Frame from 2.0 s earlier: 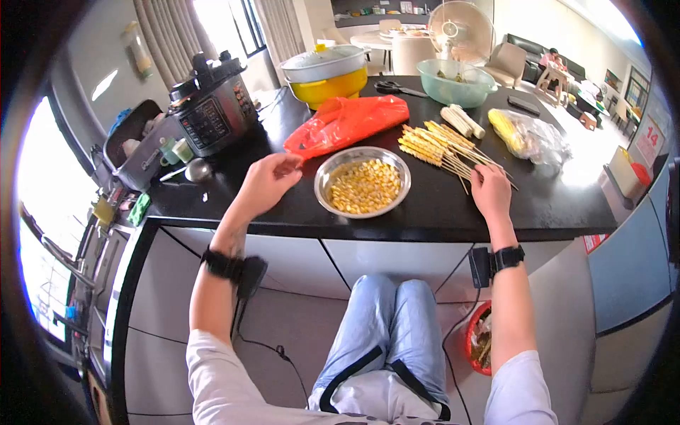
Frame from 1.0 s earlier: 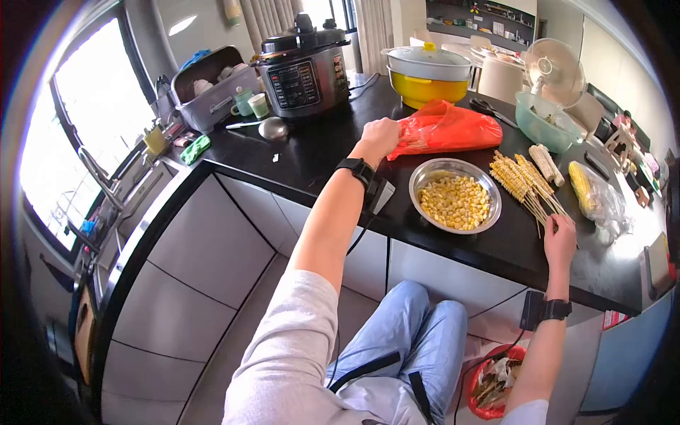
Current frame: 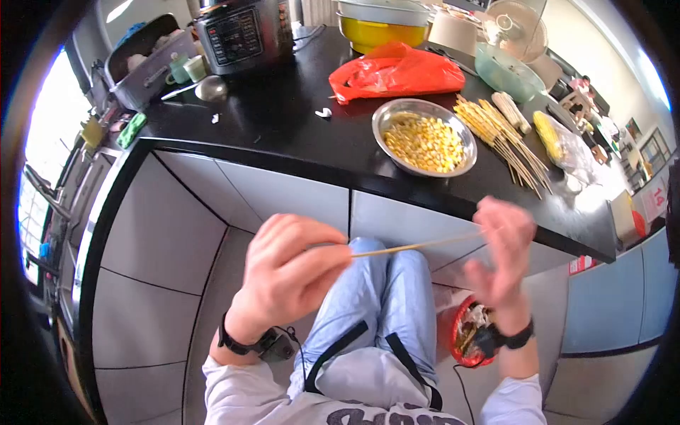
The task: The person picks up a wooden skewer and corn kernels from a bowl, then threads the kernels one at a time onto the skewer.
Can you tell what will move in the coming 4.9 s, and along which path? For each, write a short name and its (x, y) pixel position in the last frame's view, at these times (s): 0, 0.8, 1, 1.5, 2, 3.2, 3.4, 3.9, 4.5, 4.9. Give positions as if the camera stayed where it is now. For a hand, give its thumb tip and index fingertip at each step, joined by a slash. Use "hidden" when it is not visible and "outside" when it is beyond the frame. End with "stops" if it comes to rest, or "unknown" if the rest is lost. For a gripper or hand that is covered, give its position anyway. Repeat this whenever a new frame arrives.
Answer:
wooden skewer: (398, 249) (455, 282) (447, 279) (413, 297) (408, 299) (408, 299) (407, 301) (409, 302) (401, 298) (402, 294)
yellow corn kernel: hidden hidden hidden (384, 270) (385, 274) (386, 272) (384, 276) (386, 278) (402, 293) (412, 302)
left hand: (340, 255)/(341, 254) (428, 144)/(421, 136) (422, 125)/(413, 122) (381, 274)/(387, 266) (382, 279)/(381, 271) (380, 274)/(382, 272) (376, 271)/(380, 273) (380, 273)/(383, 275) (403, 309)/(406, 306) (405, 303)/(407, 302)
right hand: (469, 252)/(477, 218) (461, 305)/(460, 291) (454, 302)/(452, 288) (425, 317)/(423, 304) (421, 319)/(418, 304) (418, 317)/(417, 303) (418, 319)/(416, 307) (420, 320)/(420, 313) (414, 318)/(412, 311) (418, 315)/(417, 310)

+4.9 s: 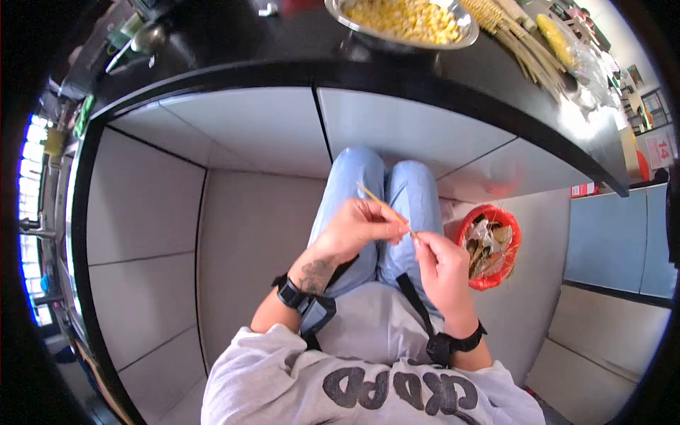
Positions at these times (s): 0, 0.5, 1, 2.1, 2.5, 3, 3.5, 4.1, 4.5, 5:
wooden skewer: (395, 216) (421, 211) (446, 208) (422, 213) (410, 217) (408, 216) (414, 215) (407, 217) (414, 202) (424, 203)
yellow corn kernel: (409, 226) (431, 222) (453, 224) (434, 231) (424, 232) (422, 231) (425, 229) (419, 234) (427, 227) (434, 224)
yellow corn kernel: hidden hidden hidden (381, 169) (368, 168) (366, 168) (378, 169) (382, 187) (425, 219) (432, 218)
left hand: (401, 228)/(403, 226) (399, 172)/(382, 145) (378, 29)/(383, 19) (373, 176)/(372, 169) (361, 178)/(360, 167) (357, 179)/(356, 167) (372, 185)/(371, 171) (371, 197)/(378, 189) (386, 214)/(391, 195) (381, 10)/(387, 1)
right hand: (419, 243)/(417, 237) (438, 238)/(436, 231) (457, 240)/(454, 233) (441, 245)/(438, 232) (434, 247)/(431, 233) (431, 246)/(428, 231) (434, 246)/(431, 230) (427, 250)/(424, 236) (434, 239)/(429, 229) (441, 239)/(435, 230)

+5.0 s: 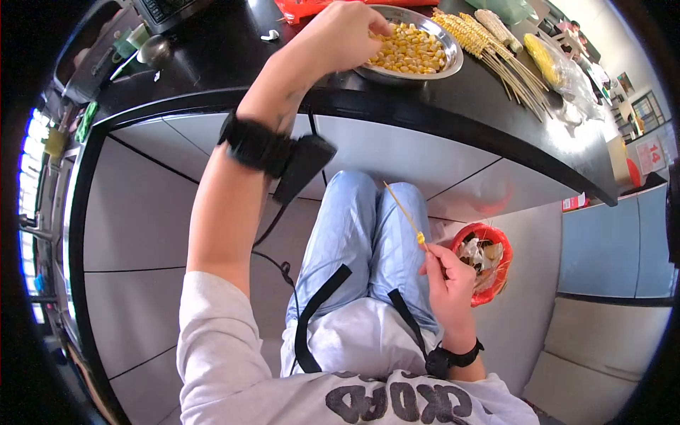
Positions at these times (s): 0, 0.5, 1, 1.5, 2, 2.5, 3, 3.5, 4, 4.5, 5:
wooden skewer: (412, 222) (426, 218) (414, 237) (411, 236) (414, 239) (413, 239) (408, 235) (415, 222) (420, 223) (424, 222) (407, 229)
yellow corn kernel: (422, 241) (434, 238) (425, 254) (423, 253) (426, 255) (425, 255) (420, 251) (426, 241) (430, 241) (433, 242) (419, 247)
yellow corn kernel: (420, 236) (433, 232) (423, 249) (422, 248) (423, 250) (423, 251) (418, 247) (424, 237) (428, 237) (432, 238) (418, 243)
yellow corn kernel: hidden hidden (372, 181) (373, 191) (376, 198) (379, 202) (403, 220) (421, 234) (426, 234) (429, 235) (415, 240)
left hand: (375, 41)/(380, 32) (393, 32)/(388, 27) (365, 197)/(362, 186) (365, 203)/(364, 192) (368, 210)/(369, 198) (370, 207)/(368, 204) (391, 229)/(391, 223) (356, 112)/(357, 94) (369, 56)/(367, 46) (375, 53)/(370, 48) (363, 190)/(369, 178)
right hand: (429, 255)/(423, 247) (441, 253)/(435, 245) (431, 265)/(427, 251) (429, 265)/(426, 252) (432, 267)/(429, 253) (432, 267)/(430, 252) (429, 266)/(428, 249) (434, 257)/(432, 242) (436, 260)/(434, 245) (439, 260)/(438, 245) (427, 262)/(425, 247)

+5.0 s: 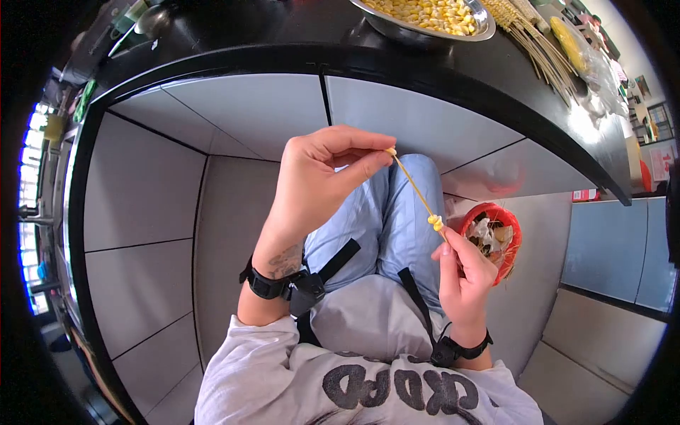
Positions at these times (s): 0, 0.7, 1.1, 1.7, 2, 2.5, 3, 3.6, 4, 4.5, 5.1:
wooden skewer: (426, 206) (430, 205) (428, 198) (435, 197) (446, 195) (449, 198) (429, 200) (430, 200) (431, 201) (431, 194) (436, 197)
yellow corn kernel: (438, 226) (441, 225) (439, 219) (445, 218) (454, 216) (457, 219) (439, 220) (440, 221) (441, 220) (443, 217) (448, 217)
yellow corn kernel: (437, 222) (439, 221) (438, 215) (443, 214) (452, 212) (455, 214) (437, 216) (439, 216) (440, 216) (441, 212) (446, 213)
yellow corn kernel: (433, 219) (436, 217) (436, 212) (441, 210) (450, 208) (453, 211) (434, 212) (436, 212) (437, 213) (440, 212) (444, 210)
yellow corn kernel: (391, 151) (403, 158) (435, 209) (439, 204) (449, 203) (452, 205) (433, 207) (434, 207) (435, 207) (438, 206) (442, 205)
yellow corn kernel: hidden hidden hidden hidden hidden hidden (395, 144) (400, 144) (407, 151) (424, 176) (440, 201)
left hand: (381, 159)/(388, 146) (394, 165)/(400, 154) (417, 217)/(430, 204) outside (385, 2)/(383, 0) outside (385, 152)/(390, 138) (389, 149)/(394, 138) (395, 159)/(404, 148) (420, 218)/(436, 202) outside
right hand: (446, 244)/(444, 227) (450, 245)/(450, 224) (447, 241)/(445, 220) (452, 237)/(449, 222) (459, 239)/(458, 220) (461, 239)/(461, 221) (447, 239)/(443, 221) (447, 240)/(445, 220) (449, 239)/(445, 221) (448, 237)/(447, 218) (453, 237)/(453, 217)

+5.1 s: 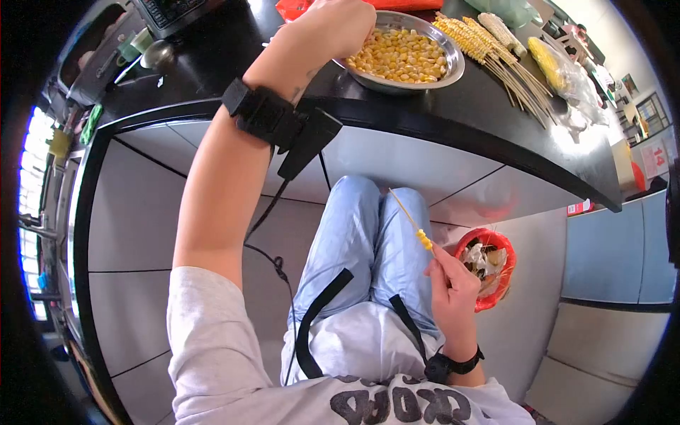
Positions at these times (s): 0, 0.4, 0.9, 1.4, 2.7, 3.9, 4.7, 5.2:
wooden skewer: (418, 229) (431, 227) (428, 227) (419, 229) (429, 224) stops
yellow corn kernel: (429, 246) (441, 245) (438, 246) (429, 247) (439, 243) stops
yellow corn kernel: (427, 243) (439, 242) (436, 243) (427, 244) (437, 240) stops
yellow corn kernel: (425, 240) (437, 239) (434, 240) (425, 240) (435, 236) stops
yellow corn kernel: (423, 236) (435, 234) (432, 236) (423, 236) (434, 233) stops
yellow corn kernel: (421, 233) (433, 231) (430, 233) (421, 233) (431, 230) stops
left hand: (345, 39)/(351, 33) (344, 46)/(351, 41) (339, 48)/(348, 41) (366, 48)/(376, 33) (431, 86)/(438, 53) (378, 49)/(393, 45) (369, 44)/(383, 33) (356, 56)/(372, 52)
right hand: (434, 264)/(433, 246) (447, 263)/(445, 248) (443, 264)/(442, 247) (434, 264)/(433, 246) (442, 262)/(441, 243) stops

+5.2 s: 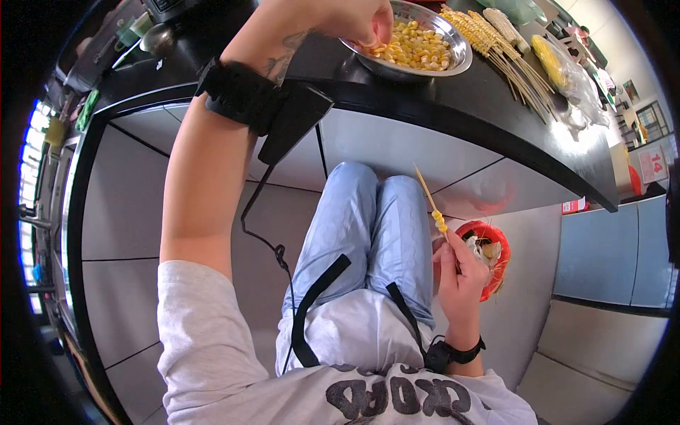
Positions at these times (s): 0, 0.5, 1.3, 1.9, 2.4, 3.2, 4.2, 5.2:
wooden skewer: (435, 209) (436, 209) (426, 214) (413, 219) (411, 218) (413, 218) (439, 204) (425, 211)
yellow corn kernel: (443, 228) (444, 228) (437, 234) (423, 237) (423, 237) (424, 236) (445, 226) (432, 231)
yellow corn kernel: (441, 225) (442, 225) (435, 230) (421, 233) (421, 233) (422, 232) (444, 222) (431, 227)
yellow corn kernel: (440, 222) (441, 222) (432, 227) (420, 231) (418, 230) (420, 229) (442, 219) (429, 223)
yellow corn kernel: (439, 218) (439, 218) (431, 223) (417, 226) (416, 226) (418, 226) (441, 214) (428, 218)
yellow corn kernel: (437, 215) (437, 214) (428, 219) (414, 223) (413, 222) (415, 222) (441, 209) (426, 215)
yellow corn kernel: hidden hidden (388, 160) (384, 171) (387, 175) (392, 181) (440, 205) (425, 211)
left hand: (363, 41)/(379, 38) (381, 45)/(397, 43) (383, 166)/(389, 153) (378, 180)/(379, 164) (378, 184)/(381, 173) (385, 189)/(392, 175) (380, 37)/(380, 30) (393, 167)/(395, 152)
right hand: (445, 248)/(445, 231) (447, 247)/(447, 230) (439, 250)/(439, 229) (429, 253)/(429, 231) (427, 255)/(427, 231) (427, 254)/(429, 231) (448, 245)/(448, 226) (437, 248)/(439, 225)

